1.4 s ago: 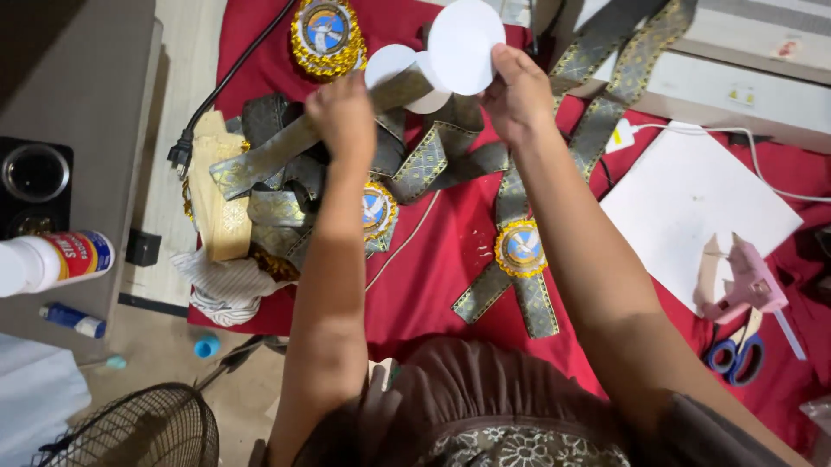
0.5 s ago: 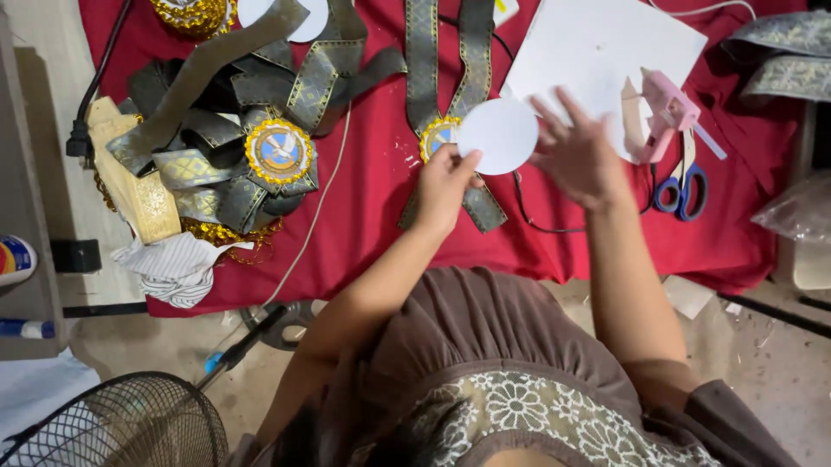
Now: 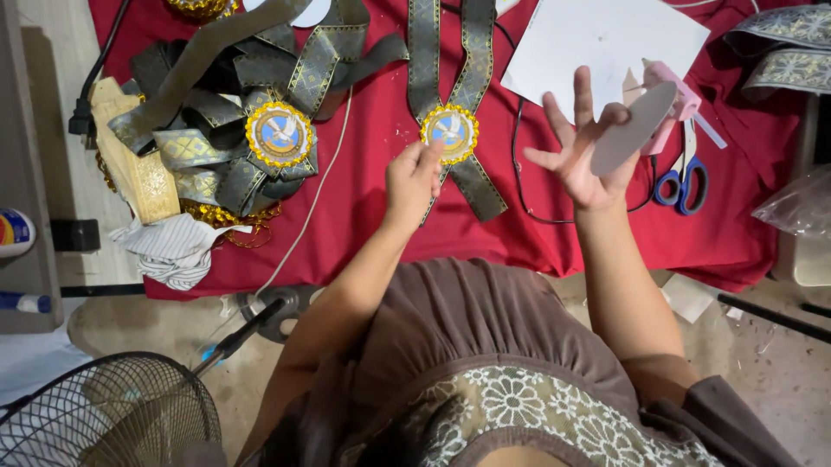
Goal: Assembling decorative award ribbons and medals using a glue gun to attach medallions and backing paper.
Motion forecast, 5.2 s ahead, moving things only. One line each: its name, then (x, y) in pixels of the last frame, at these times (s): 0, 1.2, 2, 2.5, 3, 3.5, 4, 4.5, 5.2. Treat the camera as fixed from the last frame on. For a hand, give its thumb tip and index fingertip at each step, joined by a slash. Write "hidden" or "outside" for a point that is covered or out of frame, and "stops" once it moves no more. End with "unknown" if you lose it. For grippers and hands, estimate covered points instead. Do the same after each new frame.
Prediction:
white paper circle: (634, 128) (517, 172) (583, 171) (677, 152) (725, 136) (547, 159) (463, 174) (462, 169) (510, 181)
left hand: (443, 148)/(438, 163) (357, 157)/(356, 176) (544, 170)/(527, 136) (475, 230)/(461, 233) (121, 184)/(124, 173) (489, 173)/(503, 178) (362, 129)/(344, 104) (413, 124)/(404, 112) (417, 103)/(417, 104)
right hand: (638, 115)/(622, 122) (513, 141)/(503, 142) (571, 96)/(542, 102) (683, 73)/(652, 75) (768, 84)/(748, 62) (501, 92)/(457, 92) (438, 125)/(435, 118) (449, 119)/(449, 113) (475, 125)/(478, 134)

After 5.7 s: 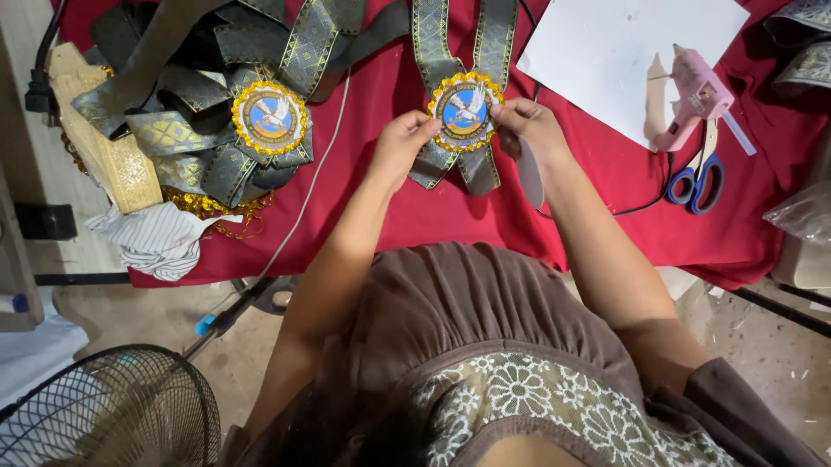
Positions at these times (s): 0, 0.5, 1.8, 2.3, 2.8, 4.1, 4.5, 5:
white paper circle: (530, 173) (554, 172) (604, 149) (571, 201) (534, 182) (554, 227) (556, 214) (526, 171)
gold-edged medallion on crossed gray ribbon: (465, 112) (494, 100) (527, 65) (496, 149) (490, 129) (485, 132) (485, 132) (485, 123)
left hand: (437, 124)/(437, 131) (281, 115)/(281, 114) (434, 95)/(439, 98) unknown
right hand: (495, 110)/(498, 120) (515, 107)/(514, 118) (574, 53)/(568, 70) (515, 140)/(504, 144) (512, 121)/(507, 124) (510, 184)/(512, 183) (520, 160)/(534, 157) (504, 114)/(523, 106)

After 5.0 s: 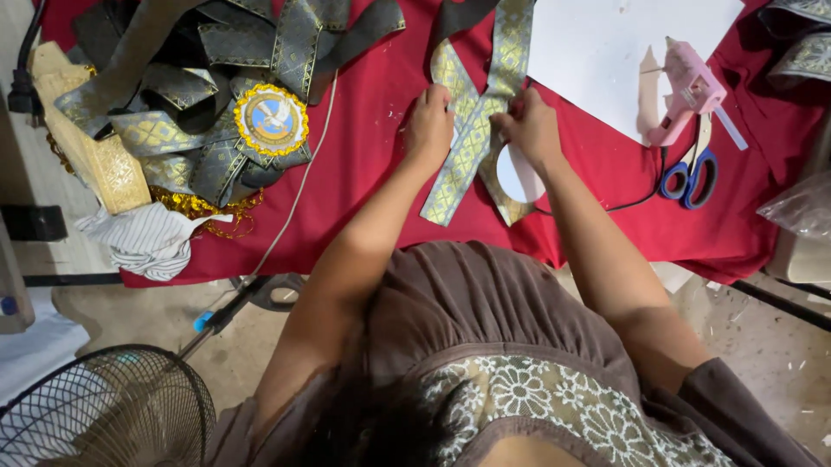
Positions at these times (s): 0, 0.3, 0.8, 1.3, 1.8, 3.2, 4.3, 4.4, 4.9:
white paper circle: (519, 173) (527, 162) (500, 135) (503, 158) (492, 129) (431, 109) (469, 215) stops
pink hot glue gun: (691, 86) (691, 86) (691, 86) (691, 86) (694, 84) (729, 51) (524, 78) stops
left hand: (452, 111)/(444, 97) (444, 112)/(436, 109) (482, 144)/(467, 128) (481, 141)/(483, 135) (459, 128)/(457, 123) (397, 113)/(393, 99) (474, 185)/(478, 147) stops
right hand: (495, 115)/(515, 106) (518, 91)/(521, 98) (536, 78)/(530, 91) (496, 63)/(494, 50) (686, 120)/(677, 134) (696, 65)/(712, 58) (526, 93)/(533, 91) (524, 93)/(535, 92) (528, 93)/(540, 93)

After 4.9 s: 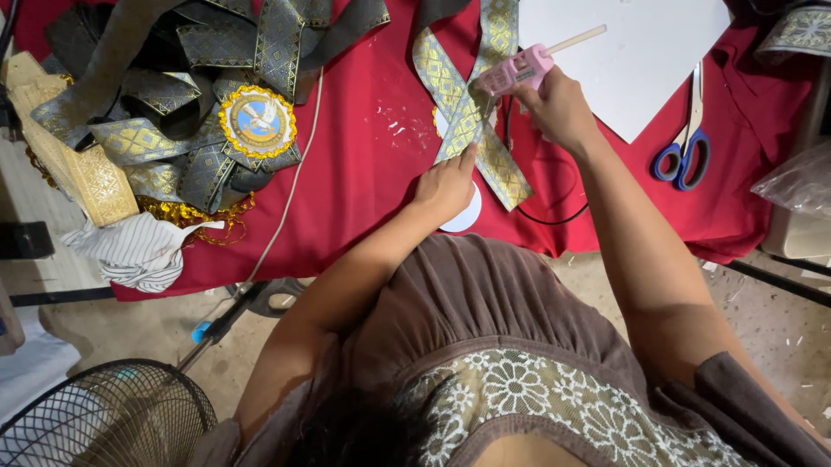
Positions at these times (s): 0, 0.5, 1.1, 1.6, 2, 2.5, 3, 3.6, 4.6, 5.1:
pink hot glue gun: (518, 71) (533, 80) (538, 97) (528, 110) (508, 115) (484, 113) (472, 104) (481, 80) (504, 79) (500, 90)
left hand: (466, 179)/(470, 142) (465, 179)/(469, 140) (466, 181)/(474, 142) (461, 183)/(477, 155) (458, 184)/(478, 162) stops
right hand: (518, 86)/(531, 85) (533, 93)/(541, 93) (541, 112)/(550, 112) (534, 125)/(538, 118) (515, 131)/(522, 120) (489, 129)/(497, 112) (478, 119)/(486, 103) (487, 100)/(497, 87) (509, 94)/(520, 79) (502, 110)/(511, 94)

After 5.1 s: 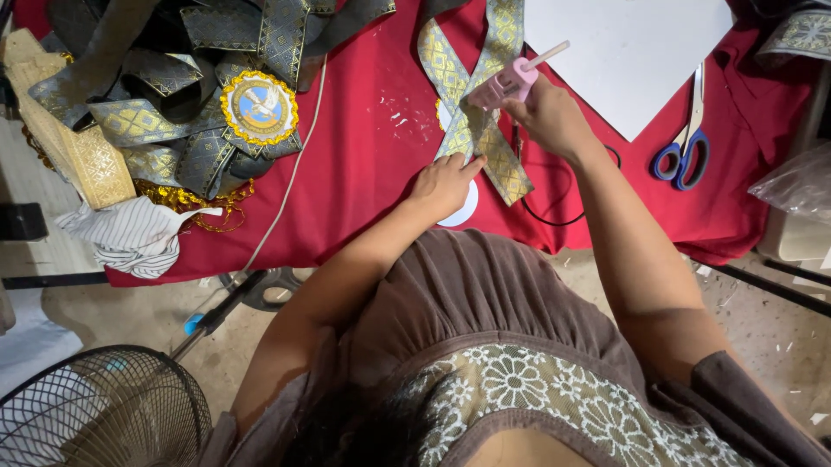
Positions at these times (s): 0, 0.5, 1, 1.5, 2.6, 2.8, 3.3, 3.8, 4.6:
white paper circle: (458, 206) (459, 206) (459, 206) (459, 205) (457, 207) (458, 207) (458, 207) (457, 207) (442, 179)
pink hot glue gun: (506, 86) (512, 90) (580, 99) (500, 110) (478, 114) (521, 91) (531, 98) (533, 99) (717, 45)
left hand: (461, 180)/(482, 159) (460, 180)/(482, 158) (462, 178)/(482, 160) (462, 179)/(477, 160) (458, 178)/(476, 158) (458, 178)/(475, 160) (458, 178)/(476, 160) (457, 178)/(475, 159) (429, 157)/(437, 142)
right hand: (508, 105)/(517, 89) (515, 109)/(530, 89) (586, 111)/(570, 111) (509, 128)/(511, 110) (482, 133)/(503, 116) (522, 113)/(537, 96) (536, 120)/(549, 102) (537, 120)/(549, 97) (699, 60)/(709, 50)

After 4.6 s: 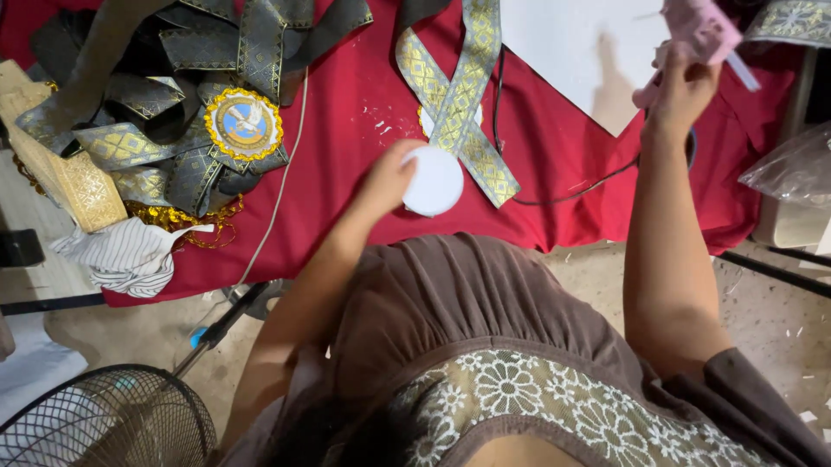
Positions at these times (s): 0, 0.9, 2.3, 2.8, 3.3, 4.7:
white paper circle: (430, 180) (521, 161) (455, 119) (454, 121) (456, 119) (464, 117)
pink hot glue gun: (697, 31) (664, 65) stops
left hand: (416, 160)/(423, 144) (470, 194)/(471, 183) (427, 121)/(423, 112) (421, 120)/(421, 112) (420, 125)/(419, 114) (437, 135)/(433, 111)
right hand: (680, 47)/(690, 36) (572, 146)/(592, 141) (482, 112)/(486, 105) (485, 111)/(487, 103) (485, 108)/(491, 102) (492, 129)/(499, 112)

